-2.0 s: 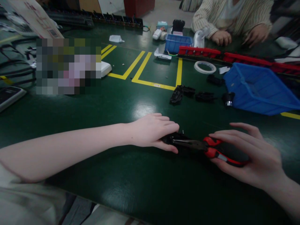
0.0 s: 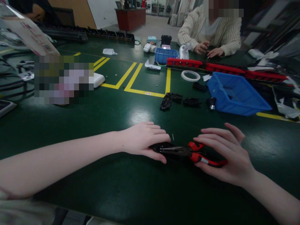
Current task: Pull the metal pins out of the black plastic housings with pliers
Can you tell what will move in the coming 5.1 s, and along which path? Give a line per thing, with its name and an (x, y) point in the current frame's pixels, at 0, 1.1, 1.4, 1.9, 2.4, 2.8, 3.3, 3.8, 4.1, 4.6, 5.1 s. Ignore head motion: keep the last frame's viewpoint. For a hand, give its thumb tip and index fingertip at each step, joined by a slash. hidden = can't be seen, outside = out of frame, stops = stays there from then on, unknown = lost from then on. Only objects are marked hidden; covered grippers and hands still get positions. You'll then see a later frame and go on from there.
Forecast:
red and black needle-nose pliers: (195, 153) (195, 151) (194, 152) (191, 152) (188, 154) (188, 153) (190, 154) stops
left hand: (166, 165)/(166, 146) (165, 164)/(166, 144) (165, 165)/(166, 145) (165, 164)/(164, 144) (165, 168)/(160, 146) (166, 167)/(160, 147) (166, 168)/(160, 148) (167, 166)/(160, 147) (166, 167)/(160, 147) (167, 166)/(161, 146) (165, 165)/(163, 146)
right hand: (196, 157)/(196, 141) (196, 154)/(197, 139) (196, 156)/(196, 141) (194, 156)/(193, 142) (192, 161)/(190, 144) (192, 161)/(188, 145) (194, 161)/(189, 148) (194, 160)/(189, 147) (195, 160)/(189, 146) stops

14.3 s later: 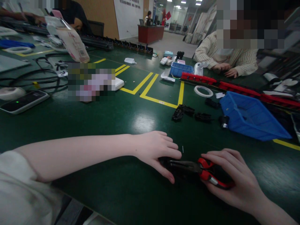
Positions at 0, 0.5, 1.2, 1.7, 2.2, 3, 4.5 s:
right hand: (208, 172)/(202, 157) (208, 173)/(201, 159) (205, 176)/(200, 160) (204, 177)/(199, 163) (203, 180)/(199, 162) (202, 177)/(199, 161) (202, 178)/(200, 161)

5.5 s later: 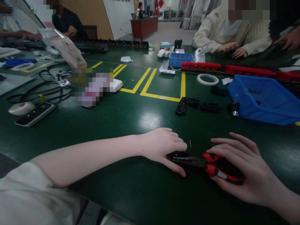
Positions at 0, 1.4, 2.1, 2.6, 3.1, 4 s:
red and black needle-nose pliers: (210, 164) (216, 164) (212, 164) (214, 164) (212, 164) (216, 166)
right hand: (212, 171)/(208, 155) (219, 168)/(214, 153) (214, 169)/(209, 154) (218, 171)/(212, 154) (215, 171)/(210, 155) (220, 172)/(213, 156)

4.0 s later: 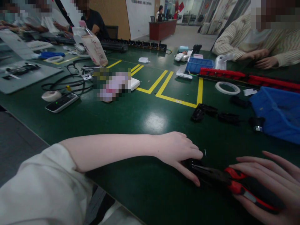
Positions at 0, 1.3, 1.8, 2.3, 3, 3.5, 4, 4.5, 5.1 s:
red and black needle-nose pliers: (233, 181) (227, 180) hidden hidden (241, 171) (245, 169) (256, 175) (253, 174) (241, 150)
black plastic housing: (193, 167) (193, 167) (193, 167) (193, 166) (193, 166) (194, 168) (193, 156) (192, 155) (194, 172)
small metal pin: hidden hidden hidden hidden (203, 153) (203, 153) (205, 157) (205, 156) (210, 161)
left hand: (199, 187)/(188, 162) (200, 188)/(187, 163) (198, 188)/(187, 162) (200, 187)/(187, 162) (199, 186)/(188, 162) (198, 187)/(188, 162) (201, 172)/(187, 153) (201, 170)/(186, 153) (196, 192)/(192, 164)
right hand: (236, 189)/(230, 170) (230, 186)/(224, 167) unknown

